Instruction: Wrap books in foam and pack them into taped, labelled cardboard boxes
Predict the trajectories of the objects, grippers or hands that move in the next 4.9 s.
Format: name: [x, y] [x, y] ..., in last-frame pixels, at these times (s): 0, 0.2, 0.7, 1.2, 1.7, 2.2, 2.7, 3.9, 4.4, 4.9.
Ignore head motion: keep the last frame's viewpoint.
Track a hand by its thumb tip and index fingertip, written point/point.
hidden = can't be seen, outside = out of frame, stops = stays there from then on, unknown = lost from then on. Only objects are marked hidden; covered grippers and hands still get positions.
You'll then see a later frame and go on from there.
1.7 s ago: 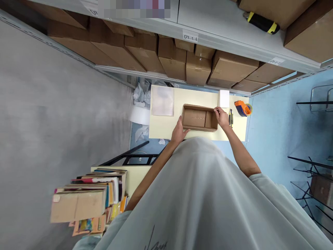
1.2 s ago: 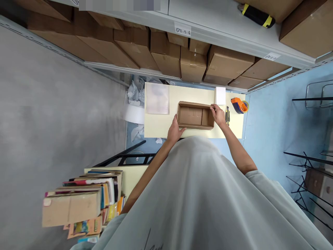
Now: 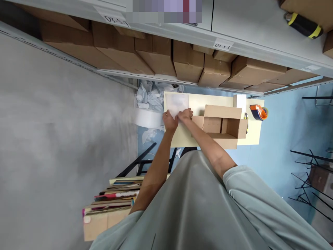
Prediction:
book wrapped in white foam: [177, 105] [173, 110] [205, 125] [236, 127] [223, 128] [217, 128] [218, 128] [222, 126] [222, 126] hidden
left hand: [177, 114]/[169, 110] [169, 113]/[166, 113] [199, 130]/[195, 123] [233, 133]/[227, 129] [215, 125]/[220, 121] [210, 124]/[211, 122] [213, 130]/[215, 125] [209, 136]/[203, 120] [209, 131]/[203, 110] [208, 127]/[207, 125]
right hand: [178, 112]/[185, 110] [175, 115]/[178, 114] [215, 130]/[212, 121] [245, 132]/[245, 120] [232, 127]/[227, 124] [227, 124]/[223, 122] [229, 128]/[225, 122] [236, 134]/[237, 123] [237, 129]/[240, 115] [236, 127]/[234, 124]

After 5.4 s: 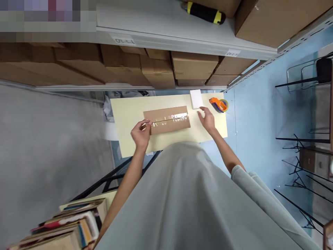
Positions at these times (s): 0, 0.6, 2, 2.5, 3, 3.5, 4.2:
orange and blue tape dispenser: [219, 105] [219, 104] [164, 127] [159, 127] [161, 123] [162, 121] [164, 119]
left hand: [151, 122]/[150, 122] [151, 122]/[151, 121] [144, 125]/[154, 126] [147, 126]/[150, 128] [132, 125]/[137, 127] [137, 124]/[140, 126] [148, 122]/[149, 124]
right hand: [200, 112]/[200, 108] [216, 107]/[218, 106] [164, 133]/[177, 126] [160, 134]/[174, 126] [161, 130]/[177, 124] [160, 127]/[178, 122] [163, 127]/[175, 120]

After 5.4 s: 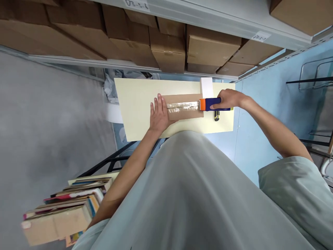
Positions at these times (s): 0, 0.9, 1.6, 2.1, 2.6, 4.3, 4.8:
small brown cardboard box: [181, 107] hidden [171, 110] [170, 109] [171, 110] [173, 109] [178, 112]
orange and blue tape dispenser: [213, 104] [223, 102] [209, 104] [202, 105] hidden [228, 101] [228, 101]
right hand: [209, 110]/[220, 108] [221, 107]/[229, 104] [206, 109]/[213, 104] [195, 109]/[200, 103] unknown

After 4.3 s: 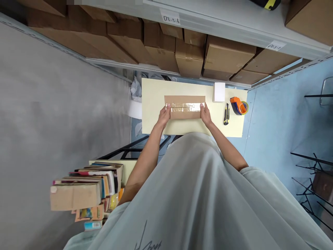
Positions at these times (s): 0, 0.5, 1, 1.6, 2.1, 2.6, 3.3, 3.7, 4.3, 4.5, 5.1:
small brown cardboard box: [185, 108] [190, 110] [190, 117] [192, 112] [192, 111] [192, 103] [191, 109] stops
left hand: [170, 102]/[173, 106] [177, 120]/[175, 112] [173, 105]/[175, 107] [175, 117]/[173, 110] [179, 109]/[178, 109] [172, 102]/[171, 104] [176, 110]/[172, 103] [190, 103]/[189, 96] [213, 96]/[215, 93] [213, 97]/[216, 95] [215, 97]/[214, 87]
right hand: [201, 102]/[201, 98] [201, 120]/[206, 115] [204, 105]/[205, 106] [207, 119]/[210, 114] [205, 110]/[207, 113] [211, 106]/[209, 106] [216, 104]/[219, 101] [214, 98]/[219, 93] [220, 102]/[217, 98] [224, 100]/[218, 100] [225, 92]/[222, 94]

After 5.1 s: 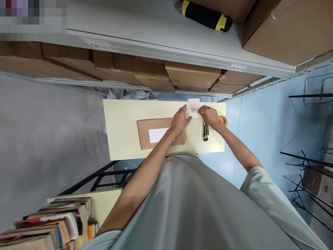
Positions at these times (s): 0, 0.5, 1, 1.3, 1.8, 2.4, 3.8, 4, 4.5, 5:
white adhesive label: [195, 107] [199, 91] [196, 92] [197, 92] [198, 93] [212, 87] [138, 152] [136, 153] [141, 152] [145, 149]
left hand: [189, 117]/[188, 106] [196, 114]/[195, 104] [199, 115]/[196, 103] [199, 117]/[196, 104] [201, 119]/[195, 104] [201, 119]/[195, 104] [99, 189]/[110, 179] [97, 191]/[109, 181] [108, 186]/[112, 180] [113, 184]/[116, 177]
right hand: [199, 112]/[198, 113] [203, 87]/[202, 89] [200, 87]/[198, 87] [202, 86]/[201, 87] [204, 89]/[204, 91] [219, 80]/[219, 85] [146, 159]/[163, 149] [143, 162]/[161, 150] [150, 159]/[165, 149] [156, 153]/[168, 146]

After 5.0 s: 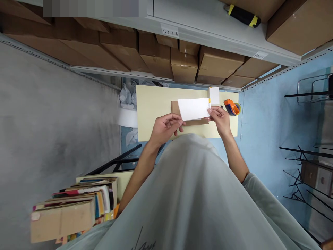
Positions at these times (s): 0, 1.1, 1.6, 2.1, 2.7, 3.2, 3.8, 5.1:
white adhesive label: [194, 109] [198, 116] [224, 110] [203, 102] [195, 98] [193, 111] [187, 118] [190, 114]
white label backing paper: hidden [177, 114] [137, 91] hidden hidden hidden hidden hidden
left hand: [185, 122]/[180, 123] [168, 119]/[164, 121] [134, 90]/[134, 98] [141, 73]/[136, 71] [188, 109]/[184, 113] [183, 119]/[179, 119] [184, 119]/[180, 123] [179, 116]/[176, 114]
right hand: [207, 108]/[208, 110] [214, 116]/[214, 120] [227, 108]/[227, 113] [204, 103]/[204, 109] [192, 119]/[193, 116] [210, 111]/[211, 114] [197, 130]/[198, 132] [200, 119]/[201, 123]

